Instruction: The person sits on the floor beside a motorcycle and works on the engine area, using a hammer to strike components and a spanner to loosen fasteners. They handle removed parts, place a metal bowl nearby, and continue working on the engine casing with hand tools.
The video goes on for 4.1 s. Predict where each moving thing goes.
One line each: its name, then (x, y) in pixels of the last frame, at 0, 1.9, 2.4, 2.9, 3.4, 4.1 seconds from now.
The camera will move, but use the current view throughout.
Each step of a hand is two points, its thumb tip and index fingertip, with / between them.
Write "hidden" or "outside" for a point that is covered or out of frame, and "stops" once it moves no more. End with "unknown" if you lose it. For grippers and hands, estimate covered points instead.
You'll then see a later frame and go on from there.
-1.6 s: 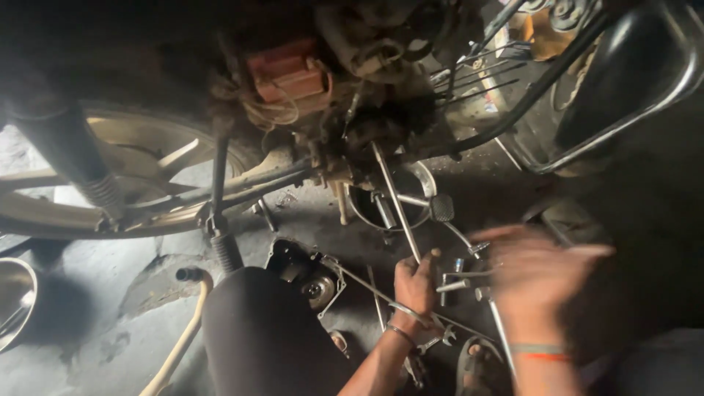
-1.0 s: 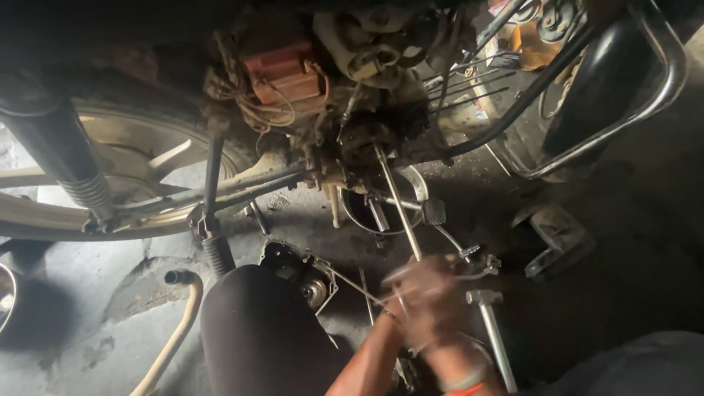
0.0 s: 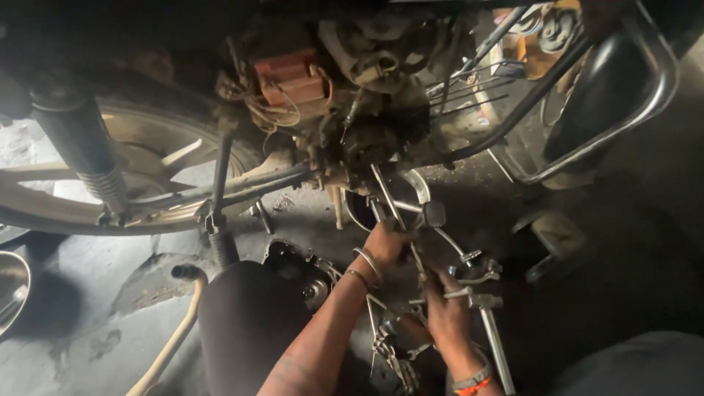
long steel T-handle socket wrench: (405, 233) (394, 230) (401, 227) (421, 230) (402, 249) (416, 238)
left hand: (414, 234)/(409, 229) (421, 275)/(417, 274) (415, 273)/(425, 267) (443, 232)/(439, 254) (402, 200)/(406, 229) (419, 221)/(402, 199)
right hand: (422, 283)/(418, 268) (538, 273)/(460, 247) (431, 287)/(397, 286) (457, 298)/(450, 298) (434, 291)/(426, 291) (457, 283)/(452, 270)

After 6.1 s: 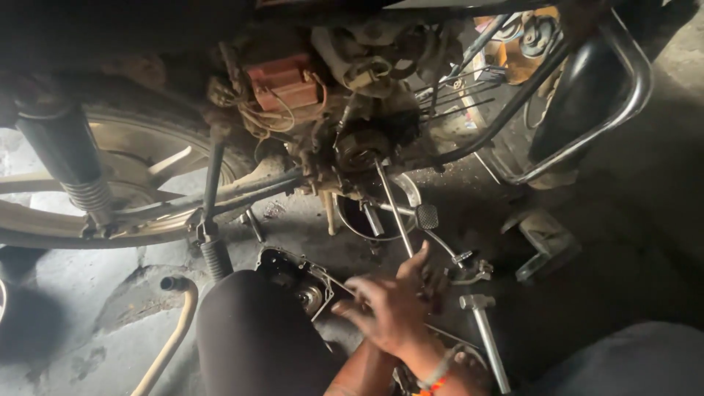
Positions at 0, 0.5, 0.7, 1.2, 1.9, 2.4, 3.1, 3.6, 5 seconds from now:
long steel T-handle socket wrench: (404, 236) (399, 232) (403, 233) (403, 232) (388, 241) (380, 238) (388, 237) (389, 232) (380, 240)
left hand: (404, 265)/(427, 251) (415, 231)/(422, 244) (421, 251)/(417, 261) (417, 241)/(418, 242) (397, 243)/(392, 242) (387, 239)/(386, 239) (398, 242)/(392, 242) (411, 266)/(406, 269) (399, 258)/(397, 266)
right hand: (354, 297)/(355, 278) (437, 300)/(434, 305) (427, 294)/(435, 283) (402, 322)/(403, 313) (382, 332)/(385, 331) (387, 318)/(394, 328) (426, 287)/(417, 294) (396, 316)/(408, 286) (360, 355)/(369, 349)

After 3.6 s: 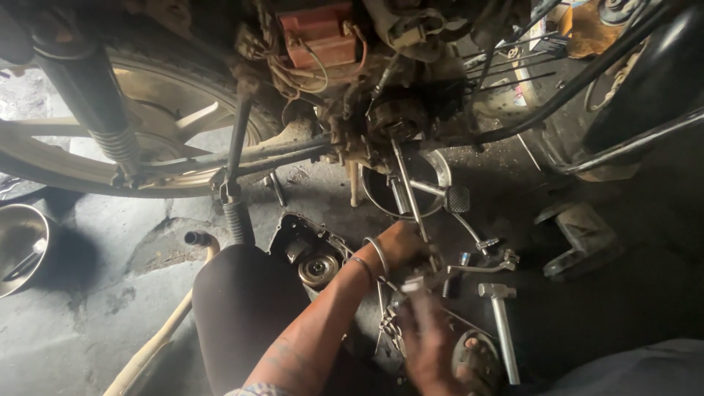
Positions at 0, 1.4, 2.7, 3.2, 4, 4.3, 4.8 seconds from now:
long steel T-handle socket wrench: (415, 211) (403, 218) (402, 218) (424, 213) (418, 214) (406, 215) (401, 214)
left hand: (434, 249)/(427, 252) (421, 239)/(419, 247) (418, 235)/(414, 233) (436, 222)/(433, 233) (425, 232)/(424, 230) (418, 217)/(412, 232) (403, 190)/(406, 185)
right hand: (412, 300)/(429, 270) (370, 332)/(379, 326) (390, 308)/(390, 280) (437, 293)/(432, 285) (440, 274)/(431, 289) (415, 287)/(413, 284) (416, 271)/(418, 270)

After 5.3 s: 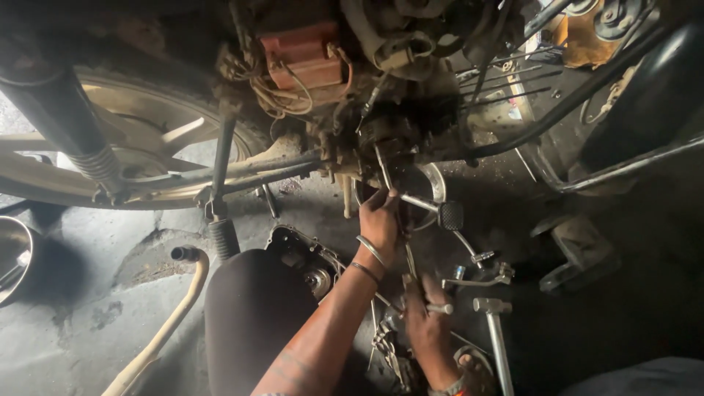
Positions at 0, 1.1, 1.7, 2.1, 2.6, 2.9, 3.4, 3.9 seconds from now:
long steel T-handle socket wrench: (401, 223) (401, 229) (407, 224) (387, 223) (397, 229) (395, 235) (393, 230) (405, 223)
left hand: (395, 189)/(404, 190) (403, 198)/(400, 194) (407, 194)/(409, 194) (389, 192)/(389, 190) (400, 193)/(393, 190) (396, 201)/(394, 197) (394, 189)/(391, 191) (404, 186)/(404, 188)
right hand: (404, 293)/(404, 279) (399, 291)/(398, 286) (397, 284)/(395, 289) (386, 291)/(384, 279) (388, 286)/(391, 273) (392, 288)/(388, 282) (391, 285)/(386, 275) (406, 282)/(405, 277)

